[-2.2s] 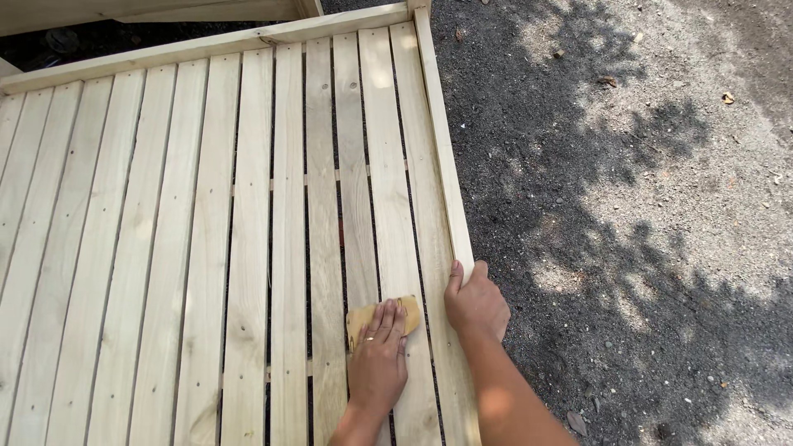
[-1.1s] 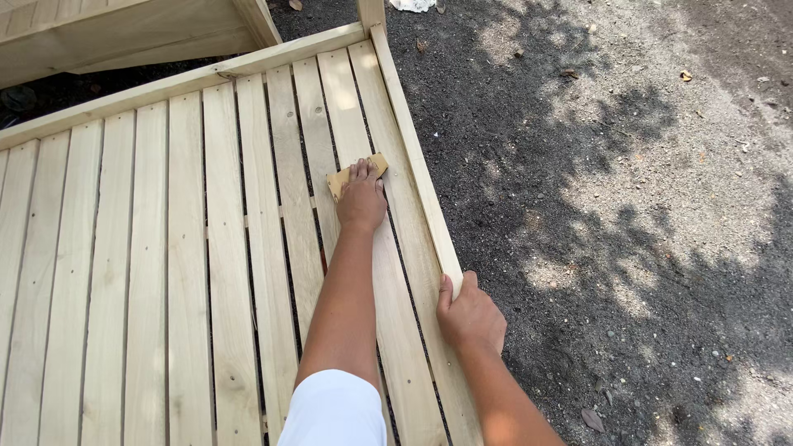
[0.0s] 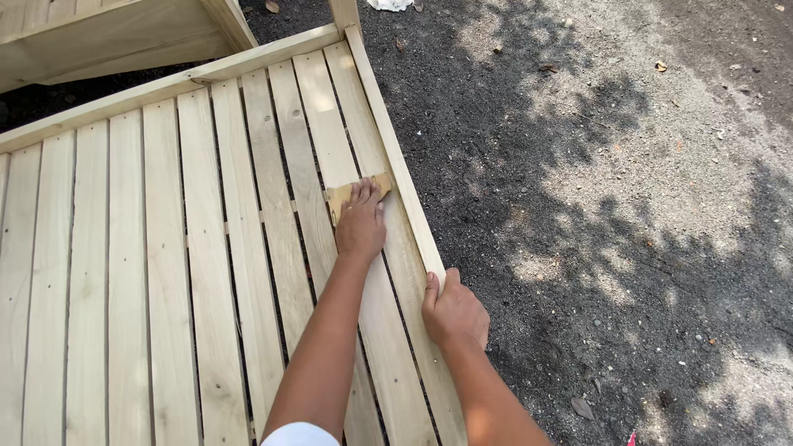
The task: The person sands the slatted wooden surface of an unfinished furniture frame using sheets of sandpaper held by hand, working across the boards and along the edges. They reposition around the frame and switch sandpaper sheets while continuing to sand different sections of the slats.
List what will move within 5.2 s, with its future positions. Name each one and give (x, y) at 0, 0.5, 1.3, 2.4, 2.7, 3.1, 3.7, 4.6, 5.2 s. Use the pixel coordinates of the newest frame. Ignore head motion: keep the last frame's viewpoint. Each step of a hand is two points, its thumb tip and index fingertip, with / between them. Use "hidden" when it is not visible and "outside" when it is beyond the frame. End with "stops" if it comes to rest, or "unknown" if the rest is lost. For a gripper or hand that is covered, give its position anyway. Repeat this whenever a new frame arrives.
tan folded sandpaper sheet: (358, 195) (383, 252) (388, 295) (360, 248) (404, 227) (385, 147) (396, 165) (407, 221) (404, 216)
left hand: (379, 205)/(373, 182) (399, 266)/(399, 240) (403, 314)/(405, 283) (352, 242)/(369, 257) (423, 237)/(410, 218) (396, 158)/(389, 147) (405, 181)/(398, 166) (417, 241)/(417, 220) (417, 240)/(413, 215)
right hand: (433, 275)/(446, 288) (454, 275)/(449, 276) (453, 277)/(458, 258) (447, 286)/(454, 262) (447, 287)/(454, 262) (447, 281)/(460, 262) (448, 278)/(448, 281) stops

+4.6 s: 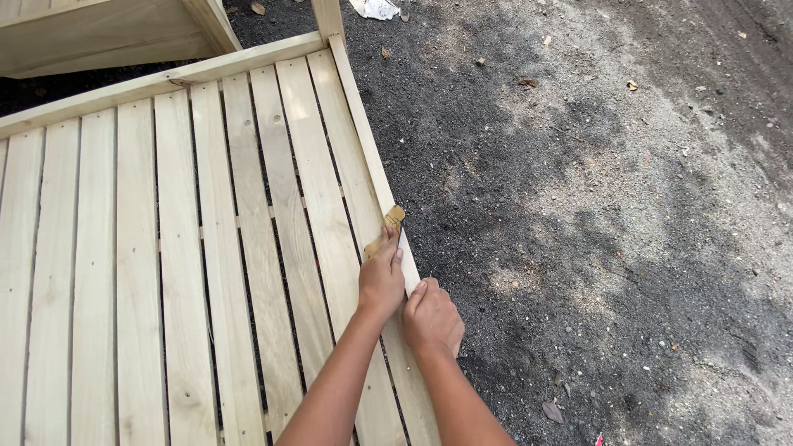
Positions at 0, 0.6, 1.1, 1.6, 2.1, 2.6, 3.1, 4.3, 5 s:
tan folded sandpaper sheet: (387, 229) (384, 224) (372, 176) (405, 280) (417, 268) (443, 325) (450, 351) (398, 215) (418, 260)
left hand: (397, 249)/(397, 228) (397, 248)/(393, 224) (384, 198)/(380, 181) (415, 311)/(414, 280) (349, 356)/(325, 325) (353, 349)/(330, 316) (355, 351)/(331, 318) (354, 358)/(330, 325) (355, 357)/(330, 325)
right hand: (422, 284)/(423, 291) (422, 285)/(423, 293) (424, 285)/(424, 292) (439, 276)/(442, 266) (410, 313)/(411, 277) (441, 383)/(434, 331) (450, 373)/(435, 333) (400, 214)/(421, 195) (423, 262)/(437, 267)

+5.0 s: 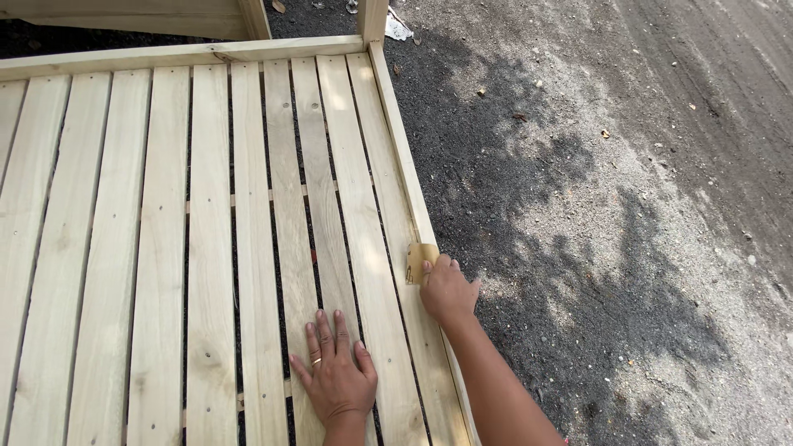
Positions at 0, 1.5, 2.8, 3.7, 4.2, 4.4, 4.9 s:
tan folded sandpaper sheet: (423, 261) (406, 213) (414, 248) (432, 203) (410, 220) (415, 244) (408, 214)
left hand: (357, 346)/(336, 313) (368, 326)/(347, 292) stops
right hand: (429, 263)/(438, 270) (413, 219)/(423, 224) (418, 272)/(434, 233) (432, 213)/(431, 193) (416, 247)/(411, 221) (411, 255)/(407, 226) (417, 246)/(410, 218)

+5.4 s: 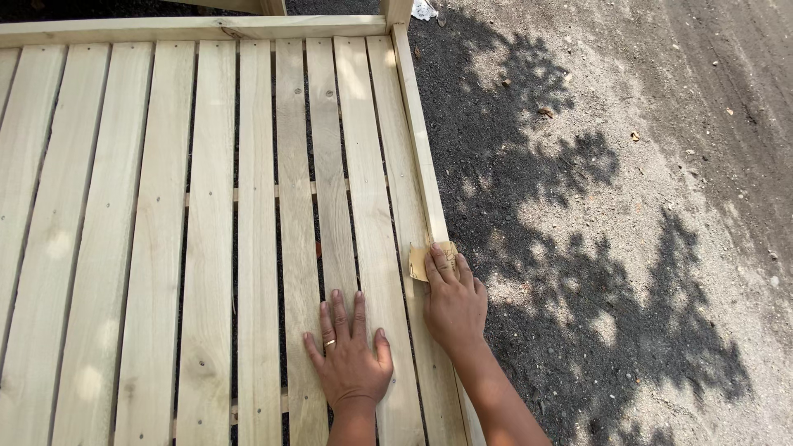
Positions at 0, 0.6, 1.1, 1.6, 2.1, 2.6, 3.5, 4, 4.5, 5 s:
tan folded sandpaper sheet: (431, 261) (429, 197) (424, 220) (427, 256) (425, 241) (426, 266) (461, 384) (420, 200) (442, 310) (435, 262)
right hand: (427, 268)/(426, 240) (431, 219)/(431, 192) (424, 250)/(424, 223) (431, 271)/(424, 237) (429, 265)/(425, 235) (435, 294)/(428, 265) (474, 416)/(470, 366) (400, 224)/(436, 196) (451, 334)/(458, 307) (438, 277)/(444, 254)

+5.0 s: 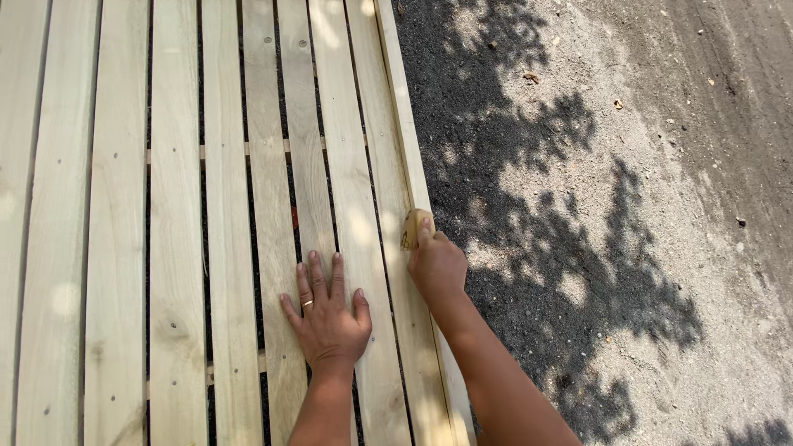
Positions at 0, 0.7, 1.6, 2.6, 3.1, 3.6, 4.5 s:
tan folded sandpaper sheet: (416, 228) (432, 327) (417, 220) (410, 187) (413, 184) (411, 196) (410, 176)
right hand: (418, 243)/(425, 219) (434, 342)/(437, 315) (415, 227)/(435, 211) (405, 195)/(430, 180) (409, 191)/(427, 187) (404, 200)/(429, 186) (405, 188)/(416, 190)

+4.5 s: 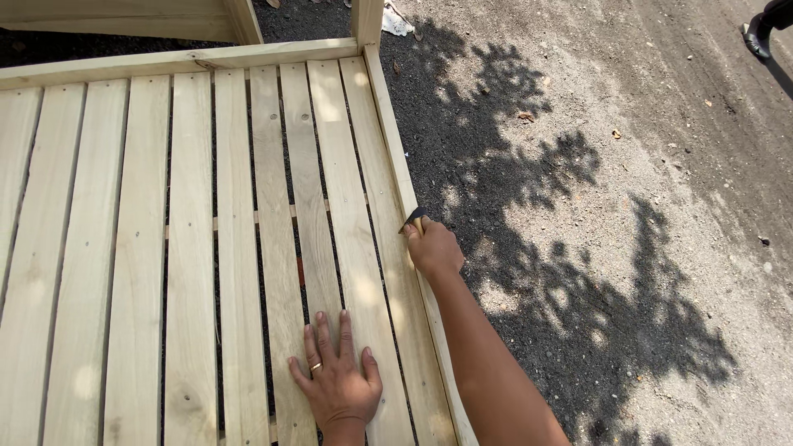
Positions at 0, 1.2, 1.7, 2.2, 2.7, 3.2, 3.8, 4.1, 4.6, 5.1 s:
tan folded sandpaper sheet: (414, 222) (431, 274) (430, 274) (430, 277) (442, 316) (459, 365) (419, 207) (454, 331) (426, 262) (406, 210)
right hand: (409, 234)/(421, 234) (423, 282)/(432, 270) (426, 288)/(432, 278) (427, 291)/(430, 292) (439, 324)/(438, 328) (454, 377)/(452, 386) (415, 211)/(417, 218) (451, 342)/(447, 352) (425, 264)/(425, 268) (405, 211)/(404, 215)

